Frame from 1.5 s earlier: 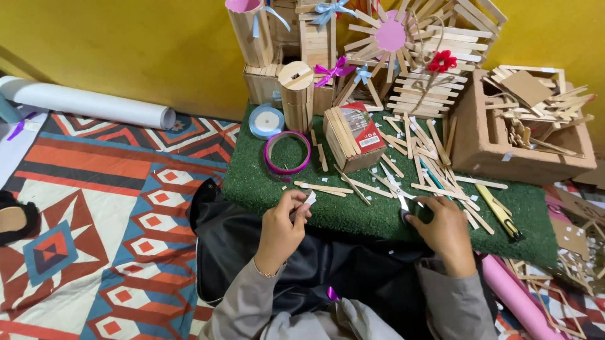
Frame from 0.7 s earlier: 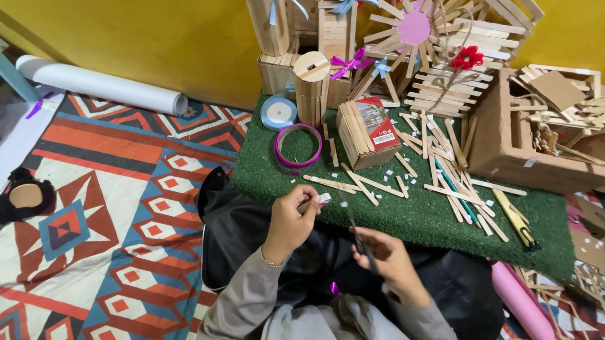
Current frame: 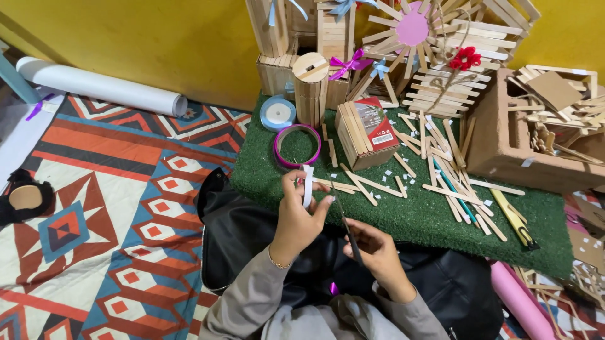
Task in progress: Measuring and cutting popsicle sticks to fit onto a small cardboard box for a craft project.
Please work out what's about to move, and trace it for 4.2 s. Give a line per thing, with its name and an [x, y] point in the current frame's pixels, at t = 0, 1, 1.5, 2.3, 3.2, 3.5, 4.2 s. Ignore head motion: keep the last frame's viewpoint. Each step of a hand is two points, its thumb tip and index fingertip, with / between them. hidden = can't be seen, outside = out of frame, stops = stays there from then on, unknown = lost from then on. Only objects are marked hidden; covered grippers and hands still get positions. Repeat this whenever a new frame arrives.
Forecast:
black-handled scissors: [345, 223] [342, 223] [340, 221] [341, 221] [349, 207] [348, 209] [422, 193]
thin white tape roll: [307, 187] [310, 198] [310, 203] [313, 202] [300, 141] stops
left hand: [328, 201]/[306, 176] [319, 195]/[319, 194] [322, 198]/[321, 196] [323, 198]/[325, 197] [319, 149]/[318, 140] [341, 194]/[337, 190] [334, 183]/[332, 165]
right hand: [345, 252]/[346, 222] [342, 248]/[341, 221] [341, 244]/[339, 222] [342, 245]/[337, 226] [356, 237]/[361, 206] [354, 235]/[359, 206] [422, 223]/[439, 200]

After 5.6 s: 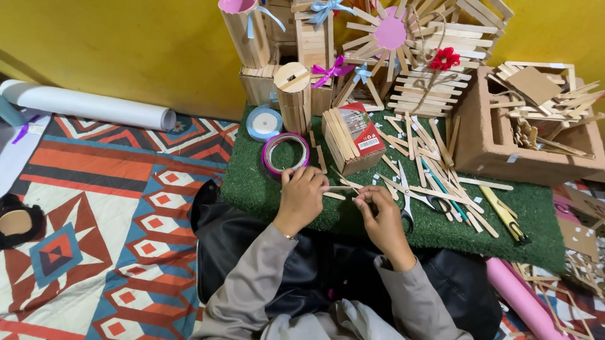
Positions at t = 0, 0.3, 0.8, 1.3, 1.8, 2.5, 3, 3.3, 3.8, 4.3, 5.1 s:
black-handled scissors: [406, 191] [406, 191] [406, 191] [406, 191] [406, 191] [406, 191] [406, 191] [406, 191] [407, 191] [409, 192] [363, 246]
thin white tape roll: [285, 153] [285, 153] [285, 153] [285, 153] [285, 151] [291, 216] [285, 217] [294, 227] [303, 229] [307, 226] [307, 220]
wooden popsicle stick: [333, 188] [332, 197] [333, 201] [325, 222] [325, 185] stops
wooden popsicle stick: [351, 183] [351, 183] [351, 183] [351, 183] [351, 183] [351, 183] [361, 188] [337, 192] stops
left hand: [329, 185]/[324, 189] [332, 196]/[331, 197] [336, 201]/[335, 202] [319, 225]/[316, 220] [299, 168]/[298, 163] [301, 232]/[301, 219] [294, 231]/[294, 218] [303, 225]/[306, 220] [312, 224]/[313, 222] [315, 221]/[316, 208] [313, 216]/[315, 214]
right hand: [355, 202]/[357, 202] [353, 199]/[352, 200] [352, 202]/[355, 203] [343, 224]/[357, 213] [352, 189]/[361, 182] [336, 226]/[337, 221] [386, 199]/[383, 189] [358, 200]/[359, 192] [416, 216]/[432, 195] [418, 223]/[429, 203] [359, 264]/[357, 235]

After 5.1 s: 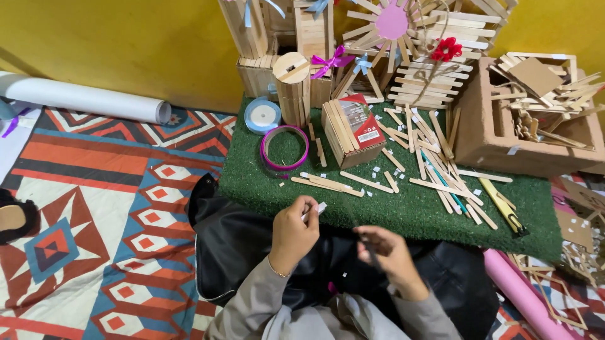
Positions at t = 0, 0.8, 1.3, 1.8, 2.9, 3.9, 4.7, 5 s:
black-handled scissors: [364, 241] [339, 230] [338, 228] [340, 228] [339, 217] [409, 179] stops
thin white tape roll: [308, 214] [314, 218] [312, 217] [310, 213] [286, 147] stops
left hand: [314, 211]/[315, 208] [321, 213]/[322, 210] [320, 213]/[322, 210] [321, 212]/[324, 208] [326, 201]/[328, 201] [326, 208]/[328, 197] [343, 231]/[355, 218] [323, 198]/[323, 188]
right hand: [358, 258]/[356, 230] [342, 256]/[338, 234] [342, 256]/[339, 236] [354, 253]/[338, 240] [353, 248]/[349, 216] [405, 202]/[420, 187] [357, 225]/[354, 220] [362, 223]/[356, 222]

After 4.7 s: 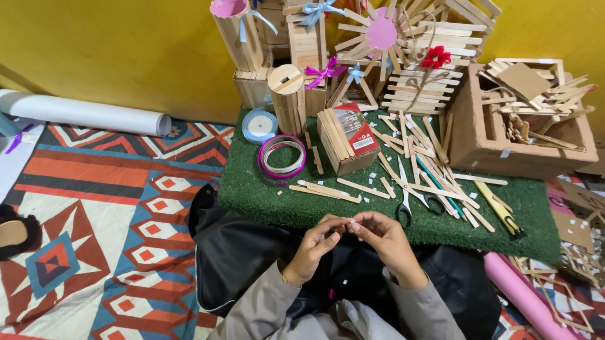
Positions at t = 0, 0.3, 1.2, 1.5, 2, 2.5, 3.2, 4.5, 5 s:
thin white tape roll: [283, 156] [283, 156] [283, 156] [283, 156] [283, 156] [283, 156] [283, 156] [289, 155] [315, 212]
wooden popsicle stick: [336, 195] [336, 195] [331, 214] [330, 213] [329, 213] [328, 213] [329, 212] [344, 193] [345, 196]
left hand: [340, 235]/[352, 222] [320, 203]/[320, 193] [333, 212]/[334, 210] [329, 211]/[331, 209] [327, 211]/[329, 211] [328, 211]/[330, 210] [329, 212]/[331, 212] [303, 174]/[302, 173] [330, 226]/[330, 212]
right hand: [355, 229]/[352, 225] [359, 227]/[353, 226] [337, 216]/[338, 219] [335, 216]/[337, 219] [334, 215]/[335, 218] [335, 215]/[335, 219] [334, 214]/[336, 217] [364, 197]/[363, 185] [339, 225]/[339, 219]

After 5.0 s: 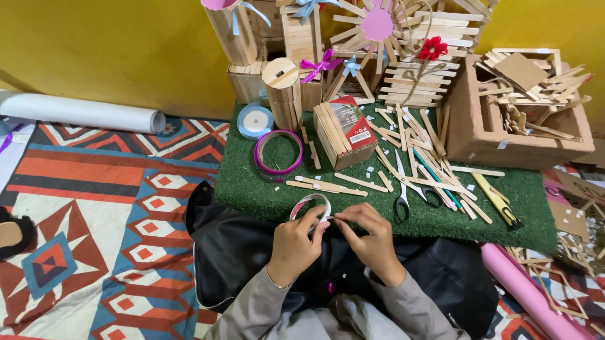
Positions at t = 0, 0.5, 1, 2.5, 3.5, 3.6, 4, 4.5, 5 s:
black-handled scissors: [403, 181] [401, 183] [419, 185] [340, 233] [338, 230] [338, 230] [339, 230] [350, 223] [369, 227]
thin white tape roll: [311, 209] [314, 218] [314, 222] [310, 223] [311, 223] [311, 223] [310, 224] [304, 219] [278, 146]
left hand: [326, 222]/[326, 208] [323, 217]/[326, 215] [319, 216]/[323, 217] [320, 215]/[320, 215] [322, 215]/[322, 215] [321, 215]/[322, 215] [320, 216]/[321, 216] [312, 213]/[316, 207] [289, 156]/[286, 138]
right hand: [335, 221]/[335, 215] [403, 212]/[418, 197] [422, 219]/[431, 196] [343, 258]/[341, 236] [345, 258]/[341, 238] [345, 258]/[341, 239] [344, 260]/[340, 240] [360, 248]/[352, 234] [368, 249]/[371, 219]

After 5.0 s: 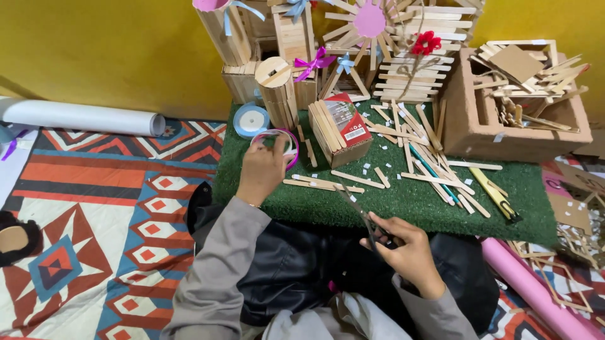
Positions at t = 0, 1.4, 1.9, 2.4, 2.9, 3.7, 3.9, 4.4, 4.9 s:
black-handled scissors: [367, 223] [410, 169] stops
wooden popsicle stick: [338, 187] [338, 187] [338, 187] [341, 186] [345, 198] [348, 215] [345, 222] [356, 187] [323, 176]
left hand: [287, 154]/[283, 137] [324, 191]/[326, 193] [340, 211]/[337, 191] [348, 186]/[346, 187] [348, 200]/[351, 196] [350, 217]/[354, 214] [346, 222]/[351, 222] [305, 190]/[308, 183] [313, 190]/[317, 186]
right hand: [367, 245]/[369, 215] [409, 200]/[432, 182] [345, 217]/[345, 214] [375, 206]/[374, 206] [368, 199]/[366, 199] [360, 210]/[362, 208] [358, 215]/[370, 197] [388, 194]/[393, 188] [347, 185]/[352, 180]

